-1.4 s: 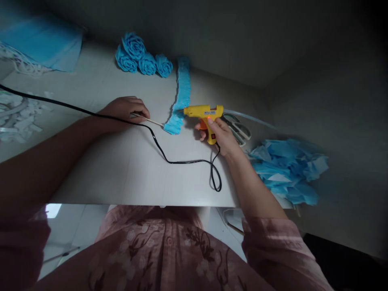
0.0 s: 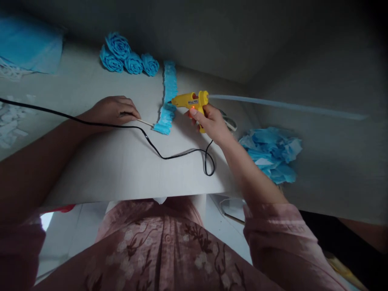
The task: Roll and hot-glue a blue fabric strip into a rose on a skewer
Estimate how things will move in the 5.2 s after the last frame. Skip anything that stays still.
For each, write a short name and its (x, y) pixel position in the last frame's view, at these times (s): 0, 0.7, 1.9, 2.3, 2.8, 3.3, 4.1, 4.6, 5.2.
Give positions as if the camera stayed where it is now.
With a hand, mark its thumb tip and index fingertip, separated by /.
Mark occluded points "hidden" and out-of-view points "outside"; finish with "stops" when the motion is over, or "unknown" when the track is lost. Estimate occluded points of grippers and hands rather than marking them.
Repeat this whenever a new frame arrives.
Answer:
yellow hot glue gun: (193, 103) (202, 115) (194, 122) (194, 122) (196, 121) (198, 122) (198, 123) (205, 119) (208, 116)
left hand: (139, 117)/(138, 121) (143, 119)/(143, 124) (144, 119)/(146, 123) (143, 119)/(146, 123) (143, 119)/(145, 122) (143, 119)/(145, 121) (142, 120)/(144, 122) (142, 119)/(144, 122) (142, 115)/(145, 119)
right hand: (188, 106)/(190, 113) (197, 119)/(195, 126) (191, 120)/(189, 134) (190, 121)/(189, 137) (193, 121)/(192, 136) (195, 121)/(194, 137) (193, 122)/(194, 138) (203, 117)/(201, 132) (207, 110)/(202, 128)

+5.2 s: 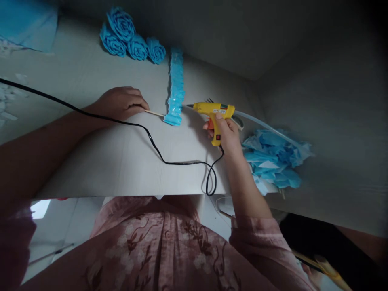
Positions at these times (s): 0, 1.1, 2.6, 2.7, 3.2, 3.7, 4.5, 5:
yellow hot glue gun: (216, 112) (211, 114) (200, 116) (200, 116) (202, 117) (206, 117) (213, 113) (210, 113)
right hand: (216, 105)/(208, 125) (213, 109)/(203, 129) (196, 113)/(194, 131) (196, 114)/(194, 131) (198, 115)/(197, 134) (193, 122)/(199, 127) (206, 112)/(203, 125) (206, 111)/(198, 121)

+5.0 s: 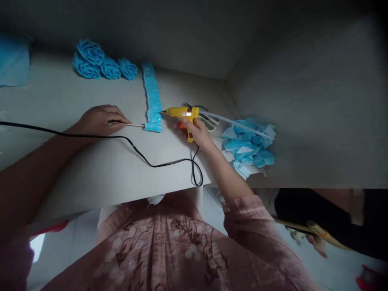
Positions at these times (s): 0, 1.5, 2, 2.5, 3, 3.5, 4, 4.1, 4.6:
yellow hot glue gun: (186, 115) (185, 111) (186, 111) (185, 110) (185, 110) (186, 110) (191, 106) stops
right hand: (181, 114)/(179, 123) (179, 110)/(178, 122) (179, 110)/(179, 119) (178, 110)/(179, 121) (178, 110)/(179, 121) (180, 110)/(179, 122) (186, 104)/(183, 118) stops

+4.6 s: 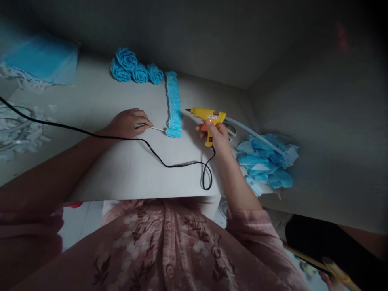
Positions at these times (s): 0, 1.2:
yellow hot glue gun: (209, 118) (200, 124)
right hand: (204, 116)/(201, 128) (194, 124)/(194, 136)

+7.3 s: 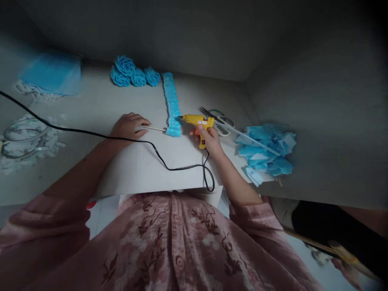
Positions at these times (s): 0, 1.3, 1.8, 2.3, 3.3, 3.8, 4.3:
yellow hot glue gun: (200, 123) (204, 122) (205, 121) (208, 119) (204, 112) (202, 116) (203, 116)
right hand: (196, 122)/(193, 134) (199, 118)/(195, 129) (199, 115)/(195, 130) (204, 116)/(195, 129) (195, 118)/(197, 125) stops

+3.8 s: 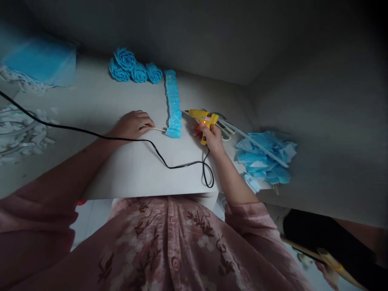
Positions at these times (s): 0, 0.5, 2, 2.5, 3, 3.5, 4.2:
yellow hot glue gun: (204, 119) (205, 119) (205, 118) (205, 122) (201, 128) (200, 129) (197, 131)
right hand: (199, 120)/(195, 128) (200, 119)/(196, 127) (199, 119)/(196, 127) (199, 123)/(196, 131) (197, 128)/(193, 142) (196, 130)/(193, 143) (193, 133)/(191, 146)

